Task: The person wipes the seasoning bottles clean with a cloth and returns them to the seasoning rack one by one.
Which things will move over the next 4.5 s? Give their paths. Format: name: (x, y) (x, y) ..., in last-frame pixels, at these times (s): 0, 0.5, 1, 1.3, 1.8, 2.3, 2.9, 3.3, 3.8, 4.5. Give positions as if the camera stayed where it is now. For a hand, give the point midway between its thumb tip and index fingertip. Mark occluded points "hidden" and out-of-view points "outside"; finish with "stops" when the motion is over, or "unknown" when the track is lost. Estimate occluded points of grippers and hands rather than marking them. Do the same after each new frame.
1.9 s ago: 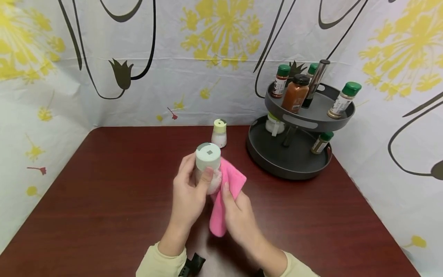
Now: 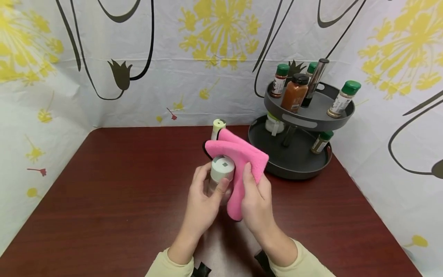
pink cleaning cloth: (240, 165) (237, 181) (236, 184) (244, 168) (238, 188) (241, 163) (245, 165) (237, 183) (242, 162) (242, 159)
left hand: (229, 170) (227, 165) (225, 162) (232, 165) (229, 166) (229, 164) (231, 170) (223, 164) stops
right hand: (241, 163) (238, 171) (237, 178) (244, 163) (239, 172) (243, 158) (250, 158) (239, 172) (248, 165) (248, 161)

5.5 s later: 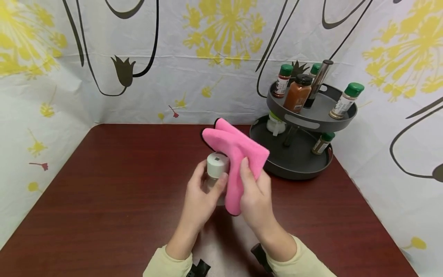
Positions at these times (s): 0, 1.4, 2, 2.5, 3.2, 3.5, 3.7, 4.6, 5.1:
glass shaker with mint green cap: (217, 175) (198, 165) (200, 168) (199, 166) (197, 167) (195, 158) (193, 161) (196, 168) (191, 164)
pink cleaning cloth: (237, 159) (224, 198) (225, 196) (232, 188) (233, 185) (224, 201) (232, 197) (232, 194) (236, 196)
left hand: (224, 166) (198, 156) (198, 159) (196, 156) (194, 155) (194, 149) (192, 151) (194, 159) (190, 155)
right hand: (241, 161) (233, 174) (234, 173) (242, 171) (242, 167) (236, 176) (244, 174) (245, 173) (249, 172)

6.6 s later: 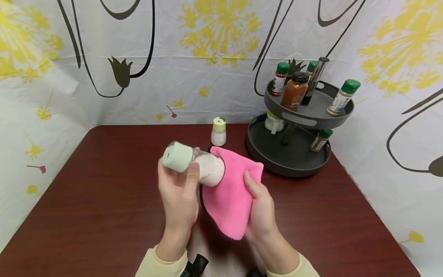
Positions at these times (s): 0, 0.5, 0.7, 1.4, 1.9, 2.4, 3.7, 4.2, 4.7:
pink cleaning cloth: (230, 192) (238, 191) (230, 194) (228, 194) (236, 190) (239, 194) (238, 190) (229, 203) (228, 200)
right hand: (243, 171) (251, 168) (244, 170) (242, 170) (250, 167) (253, 168) (251, 166) (242, 176) (239, 174)

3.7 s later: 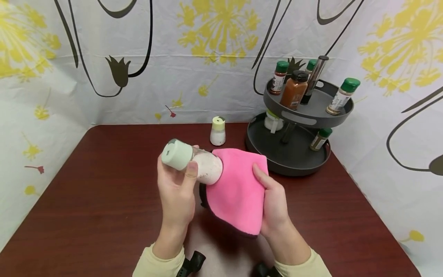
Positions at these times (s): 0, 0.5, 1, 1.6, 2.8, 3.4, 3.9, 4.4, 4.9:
glass shaker with mint green cap: (193, 161) (195, 158) (199, 161) (206, 166) (206, 165) (206, 157) (247, 131) (269, 120) (274, 121)
pink cleaning cloth: (237, 190) (228, 203) (227, 200) (232, 197) (235, 193) (237, 190) (270, 190) (281, 194) (280, 195)
left hand: (193, 151) (197, 149) (197, 150) (203, 155) (202, 155) (205, 148) (245, 123) (266, 115) (267, 119)
right hand: (250, 166) (241, 176) (238, 175) (242, 172) (245, 170) (253, 167) (289, 170) (301, 177) (296, 179)

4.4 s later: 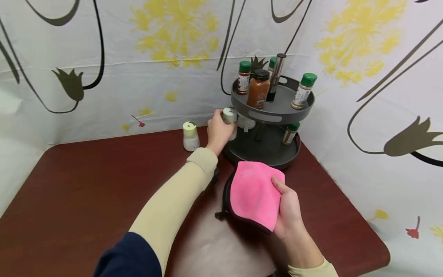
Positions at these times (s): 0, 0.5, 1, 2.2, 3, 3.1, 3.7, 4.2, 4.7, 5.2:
glass shaker with mint green cap: (230, 123) (238, 122) (235, 128) (221, 131) stops
glass shaker with pale yellow cap: (190, 136) (190, 136) (190, 136) (189, 136) (171, 150) (170, 159) (171, 183) (164, 186) (161, 179) (165, 180)
pink cleaning cloth: (255, 195) (254, 196) (248, 196) (229, 194) (208, 157) (204, 159) (181, 164) (178, 169) (188, 174) (188, 169)
left hand: (235, 115) (238, 119) (237, 108) (194, 129) (178, 137) (179, 146) (185, 177) (180, 173) (179, 170) (183, 172)
right hand: (272, 174) (268, 177) (263, 176) (244, 172) (216, 141) (212, 143) (176, 166) (180, 171) (187, 174) (185, 171)

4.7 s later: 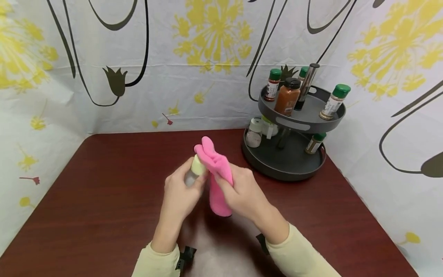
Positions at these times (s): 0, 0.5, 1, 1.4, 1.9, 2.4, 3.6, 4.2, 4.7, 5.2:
glass shaker with pale yellow cap: (195, 172) (198, 173) (201, 179) (197, 175) (205, 169) (210, 175) (211, 171) stops
pink cleaning cloth: (217, 171) (217, 166) (215, 164) (214, 166) (224, 165) (226, 157) (230, 181) (229, 174) (232, 160) (227, 179)
left hand: (207, 166) (211, 169) (213, 174) (210, 168) (213, 162) (214, 163) (219, 162) stops
right hand: (217, 171) (215, 167) (208, 163) (215, 168) (224, 164) (225, 160) (226, 170) (228, 171) (233, 160) (228, 161)

